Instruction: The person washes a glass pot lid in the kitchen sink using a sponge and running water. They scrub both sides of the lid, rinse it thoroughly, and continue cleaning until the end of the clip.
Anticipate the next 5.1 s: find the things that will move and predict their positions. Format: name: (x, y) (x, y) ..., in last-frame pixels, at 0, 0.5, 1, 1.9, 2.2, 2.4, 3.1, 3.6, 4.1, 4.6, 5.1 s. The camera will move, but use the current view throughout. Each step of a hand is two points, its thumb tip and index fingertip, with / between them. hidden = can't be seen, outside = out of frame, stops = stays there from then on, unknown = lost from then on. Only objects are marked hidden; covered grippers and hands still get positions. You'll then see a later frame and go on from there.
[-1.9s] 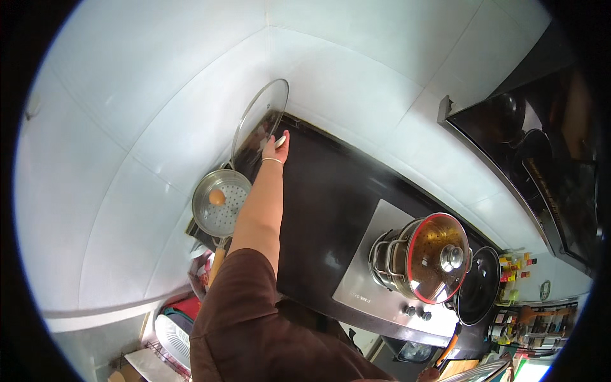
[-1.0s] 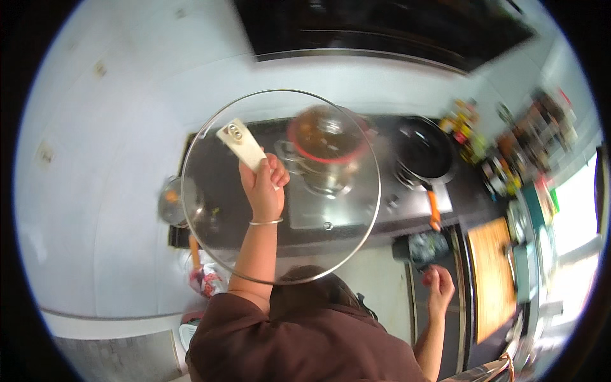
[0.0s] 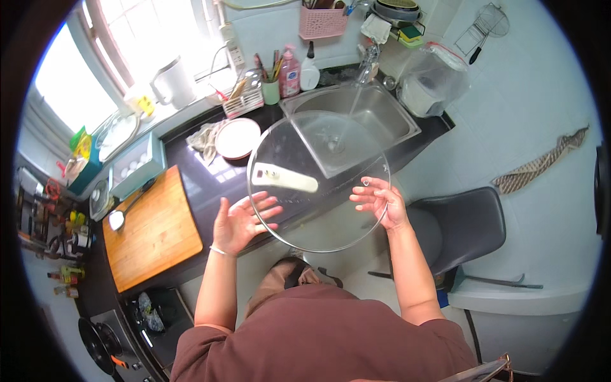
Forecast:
glass pot lid with cream handle: (319, 181) (349, 143) (354, 135) (344, 133) (349, 131) (346, 136) (345, 132) (338, 131) (339, 133) (338, 129) (341, 134)
off-white dishcloth: (205, 139) (205, 139) (205, 139) (206, 143) (198, 138) (209, 113) (344, 125) stops
left hand: (223, 195)/(265, 194) (295, 133)/(296, 140) (337, 142)/(332, 132) (199, 151)/(194, 156) (182, 145)/(181, 148) (217, 116)/(211, 119) (335, 143)/(325, 140) (330, 148)/(323, 137) (332, 148)/(324, 139) (336, 148)/(326, 138) (337, 145)/(325, 137)
right hand: (378, 191)/(365, 179) (385, 129)/(373, 129) (356, 109)/(357, 117) (373, 125)/(368, 124) (379, 127)/(374, 127) (378, 132)/(373, 131) (369, 123)/(364, 124) (413, 199)/(413, 200) (378, 226)/(376, 224) (391, 212)/(391, 210) (360, 116)/(359, 114)

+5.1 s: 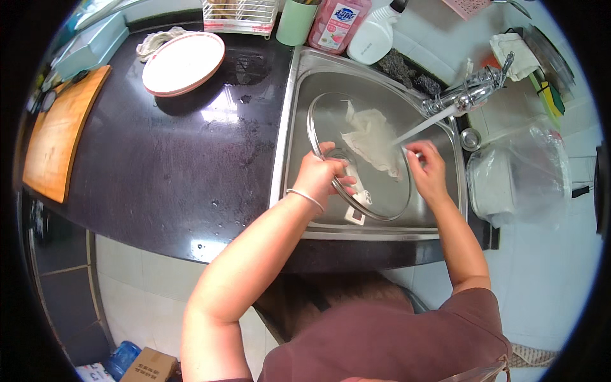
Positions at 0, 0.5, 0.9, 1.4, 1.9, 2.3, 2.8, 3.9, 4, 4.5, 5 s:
glass pot lid with cream handle: (360, 159) (372, 152) (354, 166) (336, 161) (338, 161) (336, 157) (339, 157) (346, 157) (348, 156) (358, 163) (373, 161)
off-white dishcloth: (372, 139) (360, 119) (330, 131) (315, 120) (341, 137) (320, 167) (304, 138) (321, 136) (329, 137) (344, 125) (384, 122)
left hand: (339, 173)/(332, 146) (350, 169)/(335, 136) (339, 174)/(323, 155) (287, 141)/(286, 149) (295, 134)/(292, 146) (285, 126)/(289, 144) (295, 128)/(299, 140) (314, 137)/(307, 137) (312, 134)/(306, 134) (330, 131)/(325, 130) (357, 135)/(351, 135)
right hand: (409, 153)/(410, 149) (356, 126)/(356, 106) (328, 133)/(326, 120) (306, 134)/(309, 113) (334, 150)/(329, 128) (327, 195)/(313, 176) (308, 156)/(301, 131) (326, 129)/(319, 118) (330, 121)/(326, 109) (351, 126)/(343, 118) (389, 111)/(392, 101)

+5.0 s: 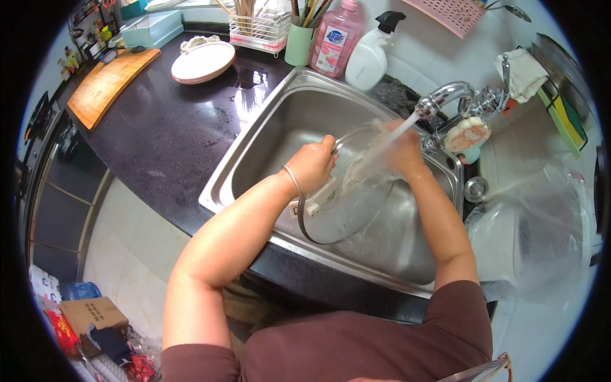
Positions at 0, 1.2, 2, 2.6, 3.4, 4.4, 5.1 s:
glass pot lid with cream handle: (346, 185) (346, 200) (352, 185) (352, 185) (348, 180) (340, 187) (344, 188)
off-white dishcloth: (374, 153) (363, 176) (380, 162) (385, 162) (385, 158) (362, 146) (383, 171)
left hand: (333, 155)/(327, 153) (333, 159)/(320, 163) (333, 158)/(324, 157) (336, 159)/(327, 157) (335, 159)/(325, 160) (322, 163)/(320, 153) (328, 161)/(320, 164)
right hand: (382, 142)/(385, 131) (377, 161)/(385, 150) (395, 150)/(404, 144) (397, 149)/(404, 144) (399, 147)/(404, 138) (368, 156)/(373, 142) (388, 154)/(393, 146)

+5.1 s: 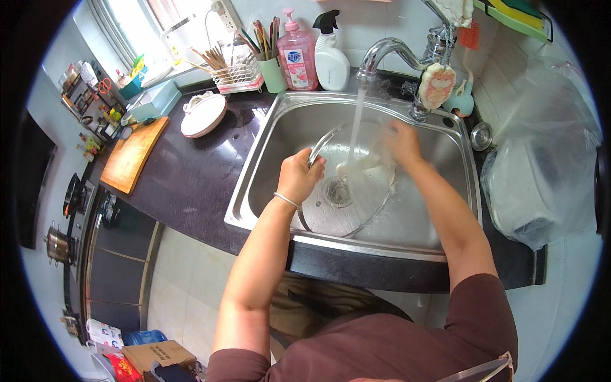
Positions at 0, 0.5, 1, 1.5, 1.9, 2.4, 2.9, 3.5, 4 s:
glass pot lid with cream handle: (347, 179) (353, 177) (356, 189) (350, 177) (355, 185) (345, 187) (348, 177) (332, 172) (339, 159)
off-white dishcloth: (384, 153) (379, 152) (326, 164) (387, 166) (354, 150) (338, 144) (383, 178) (336, 205) (358, 152)
left hand: (324, 160)/(320, 165) (328, 159)/(325, 162) (329, 166)/(327, 169) (323, 156)/(321, 161) (329, 160)/(327, 165) (322, 163)/(321, 166) (318, 155)/(313, 165) (305, 151)/(298, 159) (329, 167)/(327, 163)
right hand: (383, 136)/(384, 127) (385, 130)/(389, 122) (333, 161)/(332, 152) (390, 139)/(392, 132) (360, 137)/(361, 127) (351, 143)/(350, 134) (390, 153)/(393, 146) (338, 204)/(335, 194) (356, 131)/(352, 129)

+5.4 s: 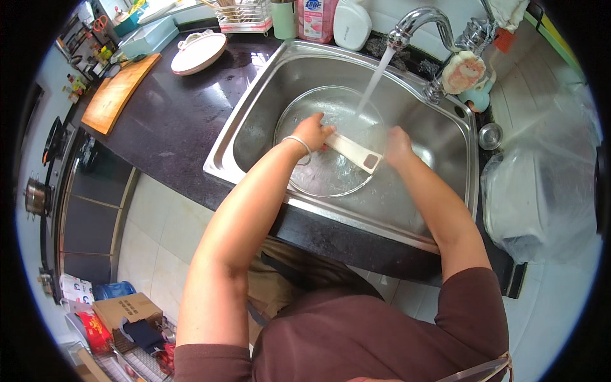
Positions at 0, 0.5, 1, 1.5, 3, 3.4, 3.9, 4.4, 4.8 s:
glass pot lid with cream handle: (330, 141) (329, 153) stops
off-white dishcloth: (382, 143) (383, 131) (353, 163) (347, 159) (377, 168) (353, 155) (352, 153) (349, 153) (366, 155)
left hand: (329, 137)/(325, 125) (323, 151)/(331, 144) (314, 168)/(323, 162) (317, 171)/(313, 168) (338, 147)/(335, 146) (337, 147)/(331, 148) (339, 147)/(333, 152) (338, 141)/(333, 149) (322, 162)/(304, 125)
right hand: (388, 127)/(381, 127) (385, 115)/(383, 118) (367, 165)/(360, 157) (362, 161)/(356, 156) (373, 156)/(375, 148) (353, 165)/(352, 156) (356, 162)/(355, 155) (347, 157)/(349, 152) (371, 154)/(364, 144)

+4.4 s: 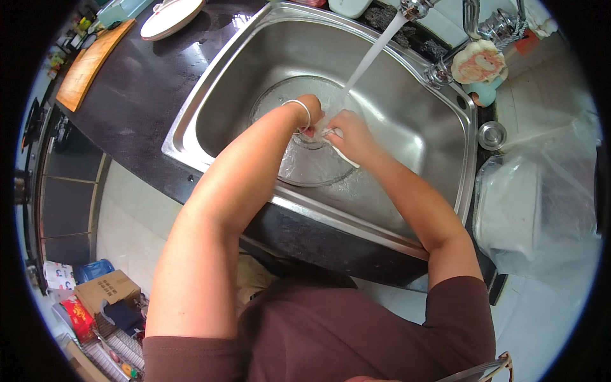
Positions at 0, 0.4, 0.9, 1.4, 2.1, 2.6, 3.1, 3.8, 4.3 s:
glass pot lid with cream handle: (309, 132) (310, 131) (309, 134) (313, 138) (307, 136) (323, 136) (339, 117) (322, 132) (331, 126)
off-white dishcloth: (332, 132) (352, 134) (298, 82) (338, 119) (344, 101) (356, 102) (345, 60) (309, 62) (353, 53)
left hand: (322, 116)/(316, 125) (302, 138)/(285, 95) (295, 160)/(290, 111) (295, 160)/(289, 118) (287, 113)/(268, 102) (302, 84)/(289, 97) (325, 92)/(323, 62) (306, 123)/(310, 76) (314, 95)/(318, 90)
right hand: (330, 136)/(333, 130) (358, 133)/(351, 122) (300, 97)/(291, 84) (344, 132)/(331, 119) (343, 103)/(345, 96) (353, 104)/(356, 98) (347, 67)/(344, 52) (280, 90)/(274, 61) (348, 33)/(346, 49)

